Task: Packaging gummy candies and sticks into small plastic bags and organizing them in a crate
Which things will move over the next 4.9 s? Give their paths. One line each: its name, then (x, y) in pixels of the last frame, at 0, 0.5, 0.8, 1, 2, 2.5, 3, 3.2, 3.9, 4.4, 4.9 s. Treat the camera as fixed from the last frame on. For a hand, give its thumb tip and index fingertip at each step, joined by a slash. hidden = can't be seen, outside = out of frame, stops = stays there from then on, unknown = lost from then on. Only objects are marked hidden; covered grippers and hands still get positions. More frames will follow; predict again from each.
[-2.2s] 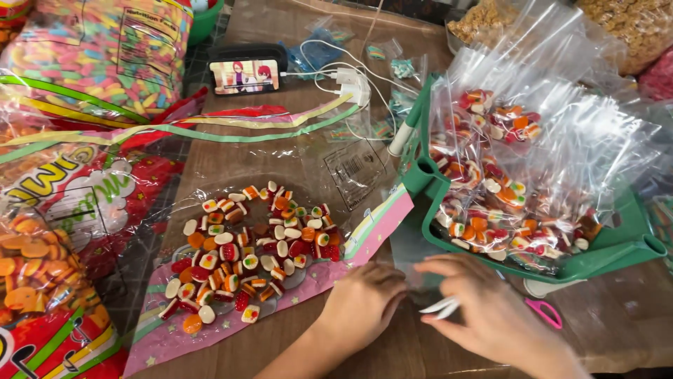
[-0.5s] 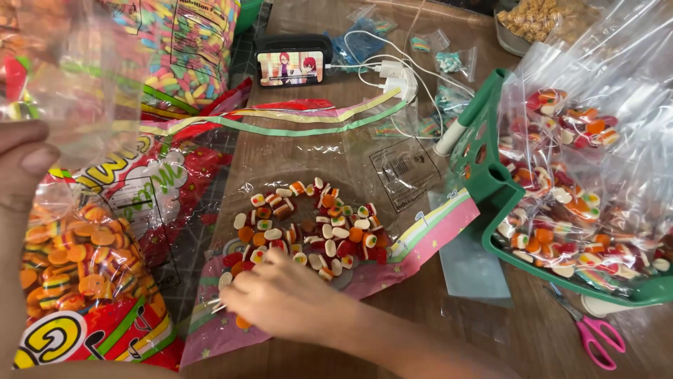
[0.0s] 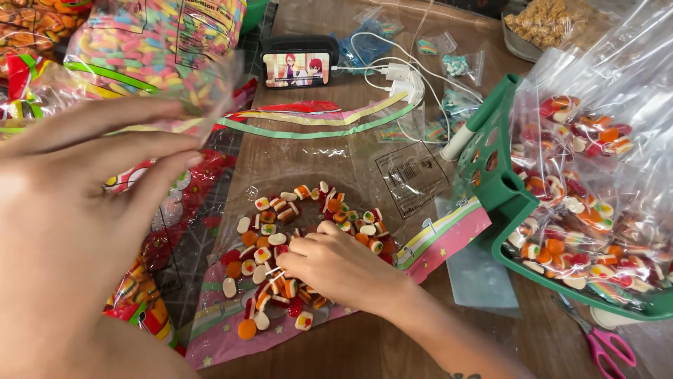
white plastic tweezers: (276, 273) (296, 222) (312, 183) (281, 170) (295, 182) (276, 253) (290, 214) (297, 196) hidden hidden hidden
small clear plastic bag: (205, 97) (239, 142) (259, 171) (262, 186) (263, 193) (262, 189) (265, 191) (260, 188) (275, 194) stops
white gummy with green and orange center: hidden hidden (288, 189) (267, 184) hidden hidden hidden hidden hidden hidden hidden
left hand: (192, 141)/(193, 133) (226, 177)/(230, 168) (249, 203)/(254, 198) (271, 212)/(274, 197) (257, 214)/(266, 205) (251, 205)/(254, 200) (252, 208)/(255, 204) (256, 213)/(259, 209) (264, 212)/(266, 206) stops
right hand: (299, 260)/(305, 275) (278, 273)/(279, 280) (328, 185)/(318, 179) (301, 176)/(294, 164) (308, 190)/(300, 179) (298, 254)/(301, 256) (280, 251)/(286, 258) (318, 203)/(302, 194) (321, 250)/(315, 266) (327, 263)/(318, 274) (344, 243)/(330, 250)

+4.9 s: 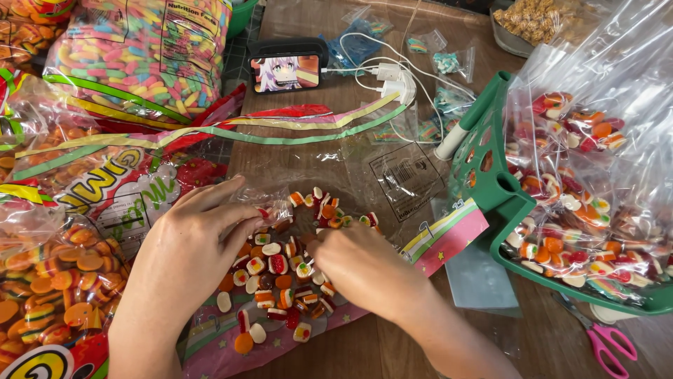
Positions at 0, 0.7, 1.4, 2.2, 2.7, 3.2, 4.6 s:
white plastic tweezers: hidden (290, 196) (304, 230) (315, 260) (317, 231) (312, 182) hidden
left hand: (252, 222)/(255, 216) (263, 226)/(270, 218) (254, 221)/(257, 215) stops
right hand: (341, 251)/(327, 259) (304, 201)/(295, 192) (330, 261)/(323, 278) (350, 257)/(340, 261) (336, 222)/(322, 225) (316, 199)/(305, 178) (316, 231)/(308, 244)

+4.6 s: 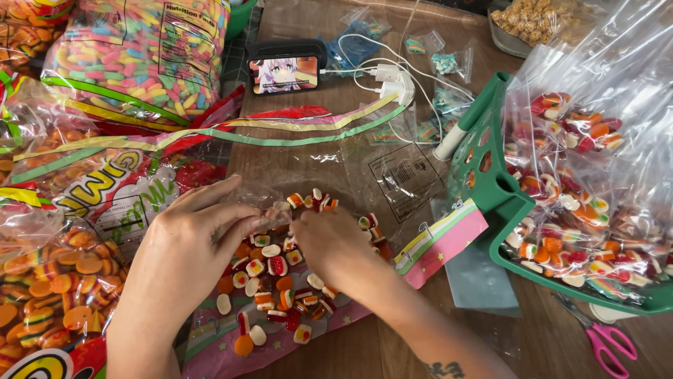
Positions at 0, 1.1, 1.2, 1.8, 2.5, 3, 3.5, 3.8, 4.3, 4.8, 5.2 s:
white plastic tweezers: hidden hidden (305, 247) hidden hidden (301, 194) (323, 219) (334, 232) (337, 216) (319, 180) (340, 215)
left hand: (251, 221)/(256, 216) (250, 222)/(255, 217) (250, 223)/(255, 216) (258, 226)/(261, 220) (255, 224)/(259, 217) (266, 227)/(268, 217) (256, 224)/(259, 215) (255, 224)/(258, 215) (259, 227)/(262, 217) (265, 229)/(271, 221) (255, 227)/(257, 218)
right hand: (317, 233)/(309, 246) (321, 239)/(314, 246) (334, 243)/(326, 252) (336, 233)/(327, 241) (321, 239)/(308, 242) (308, 198)/(298, 182) (373, 231)/(360, 239) (363, 225)/(352, 233) (343, 213)/(339, 213) (319, 193)/(310, 171) (352, 215)/(361, 236)

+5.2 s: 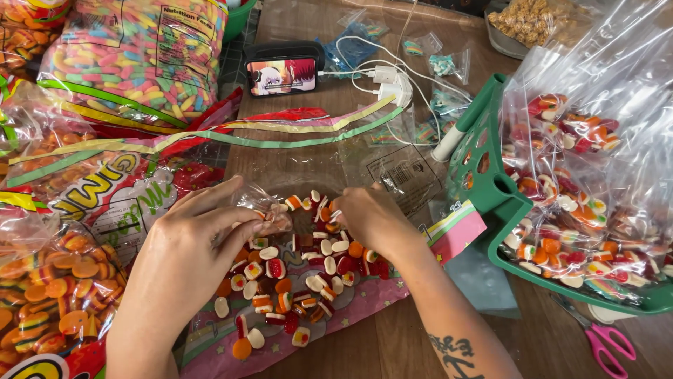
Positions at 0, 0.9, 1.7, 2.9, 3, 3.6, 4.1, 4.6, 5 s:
white plastic tweezers: (336, 216) (298, 205) (320, 197) hidden hidden hidden hidden (290, 202) (288, 201)
red and white gummy: hidden hidden hidden hidden hidden hidden (301, 238) (272, 210) (270, 222)
left hand: (251, 227)/(254, 219) (273, 238)/(275, 226) (259, 230)/(261, 220) (246, 221)/(249, 216) (246, 221)/(250, 216) (249, 221)/(251, 215) (245, 222)/(253, 214) (262, 232)/(261, 227) (257, 232)/(263, 224)
right hand: (349, 216)/(358, 237) (307, 214)/(293, 192) (341, 192)/(324, 192) (291, 267)/(278, 276) (293, 262)/(276, 270) (316, 271)/(300, 271) (323, 229)/(312, 231) (291, 202)/(284, 197) (286, 206)/(278, 191)

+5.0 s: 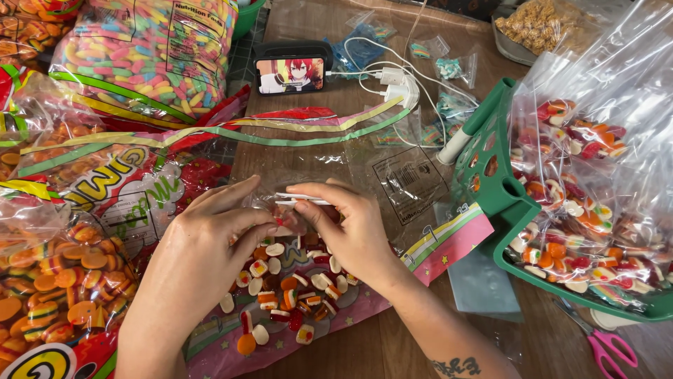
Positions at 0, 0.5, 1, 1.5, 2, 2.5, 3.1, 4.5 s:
white plastic tweezers: (300, 199) (307, 200) (314, 201) (308, 257) (301, 231) (292, 201) (452, 170) (452, 324)
small clear plastic bag: (276, 214) (271, 210) (271, 213) (269, 213) (268, 214) (272, 213) (222, 179) outside
orange and white gummy: hidden hidden hidden (289, 260) (293, 251) (284, 220) hidden hidden
left hand: (268, 230)/(274, 221) (259, 220)/(266, 215) (267, 225)/(273, 216) (256, 220)/(263, 214) (256, 220)/(261, 215) (264, 227)/(271, 216) (224, 130)/(228, 115) outside/(410, 368)
right hand: (298, 204)/(290, 189) (297, 292)/(293, 292) (323, 201)/(317, 196) (313, 262)/(306, 255) (318, 243)/(309, 251) (298, 210)/(293, 189) (460, 195)/(442, 209) outside/(424, 355)

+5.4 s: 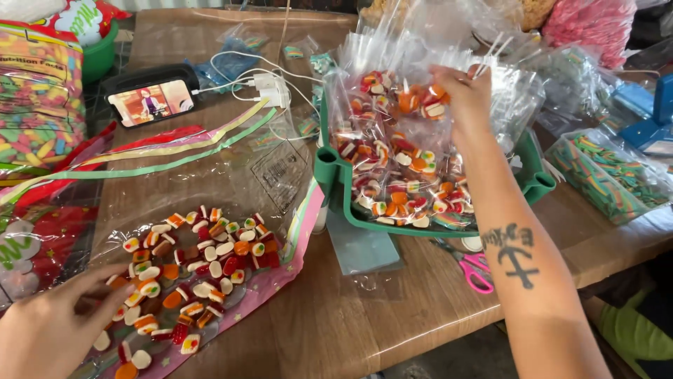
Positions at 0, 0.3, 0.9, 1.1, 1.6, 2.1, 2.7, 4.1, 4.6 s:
white plastic tweezers: (489, 55) (509, 34) (525, 15) hidden hidden hidden outside (415, 256) (419, 257)
small clear plastic bag: (423, 89) (421, 82) (399, 96) stops
small clear plastic bag: (368, 263) (368, 263) (368, 263) (368, 263) (368, 263) (368, 263) (368, 263) (374, 259) (372, 277)
left hand: (125, 289)/(121, 264) (116, 308)/(119, 277) (207, 306)/(210, 280) (304, 314)/(311, 303) (351, 306)/(354, 297) (312, 313)/(320, 299) (307, 314)/(313, 303) (352, 274)/(360, 248) (369, 298)/(353, 287)
right hand: (441, 71)/(485, 67) (456, 46)/(486, 47) (455, 41)/(503, 29) (408, 80)/(432, 57) outside outside (460, 26)/outside (388, 278)/(400, 268) (366, 294)/(397, 271)

